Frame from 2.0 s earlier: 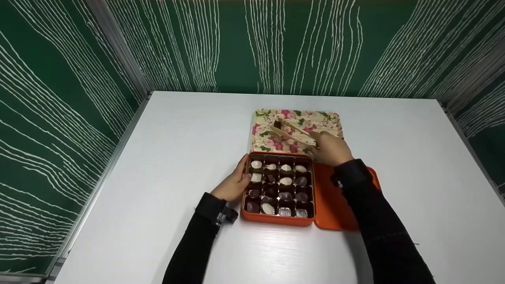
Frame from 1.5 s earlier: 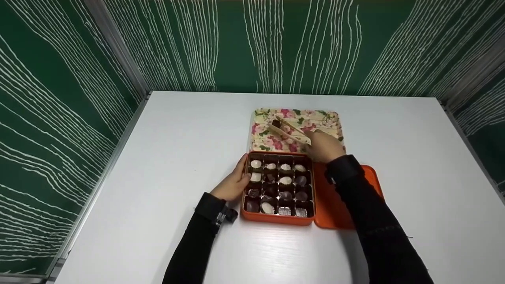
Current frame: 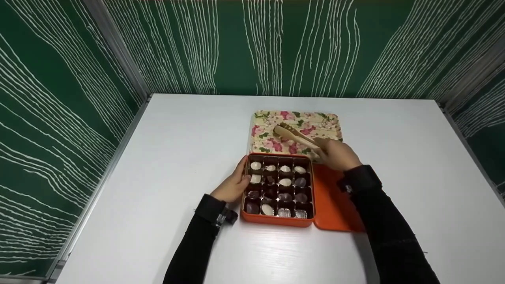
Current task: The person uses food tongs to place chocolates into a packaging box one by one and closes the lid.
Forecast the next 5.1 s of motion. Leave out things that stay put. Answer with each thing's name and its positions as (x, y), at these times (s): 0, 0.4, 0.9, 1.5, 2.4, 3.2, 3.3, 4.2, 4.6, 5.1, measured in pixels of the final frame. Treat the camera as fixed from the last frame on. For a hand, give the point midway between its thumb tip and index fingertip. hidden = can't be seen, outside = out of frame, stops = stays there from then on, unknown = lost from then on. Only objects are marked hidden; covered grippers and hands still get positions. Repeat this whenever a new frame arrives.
wooden food tongs: (304, 140) (309, 141) (326, 176) (330, 212) (324, 154) (308, 137) (307, 136) (300, 130) (304, 131) (324, 155)
dark chocolate: hidden hidden (287, 163) (289, 207) (284, 212) stops
white chocolate: hidden hidden (285, 123) (285, 123) (285, 123) (285, 123) (285, 123) hidden hidden (295, 140)
right hand: (323, 145) (332, 146) (354, 183) (361, 217) (349, 163) (328, 146) (327, 144) (317, 142) (322, 144) (351, 161)

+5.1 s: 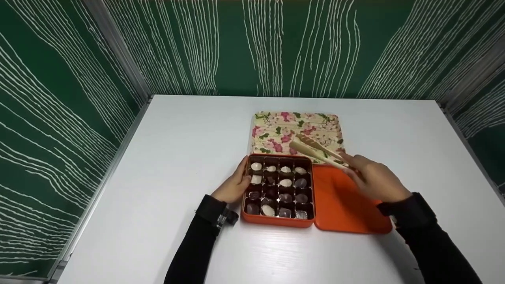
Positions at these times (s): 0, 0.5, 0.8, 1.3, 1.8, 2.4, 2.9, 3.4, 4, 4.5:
wooden food tongs: (325, 155) (337, 205) (342, 213) (343, 214) (349, 180) (328, 138) (324, 138) (326, 138) (335, 143) (335, 143)
white chocolate: (296, 140) (299, 195) (304, 205) (302, 213) stops
right hand: (351, 162) (370, 211) (378, 220) (375, 220) (375, 185) (352, 141) (344, 142) (348, 142) (369, 138) (388, 177)

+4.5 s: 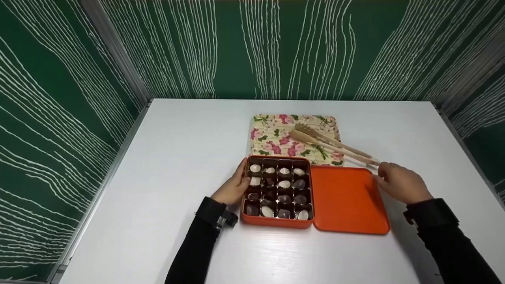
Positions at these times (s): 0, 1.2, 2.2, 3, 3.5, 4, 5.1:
orange box lid: (349, 200) (360, 185) (289, 166) (281, 166) (276, 160) (279, 155) hidden
left hand: (257, 166) (257, 166) (256, 154) (254, 152) (249, 150) (253, 154) unknown
right hand: (385, 177) (404, 177) (330, 156) (326, 151) (325, 156) (323, 158) unknown

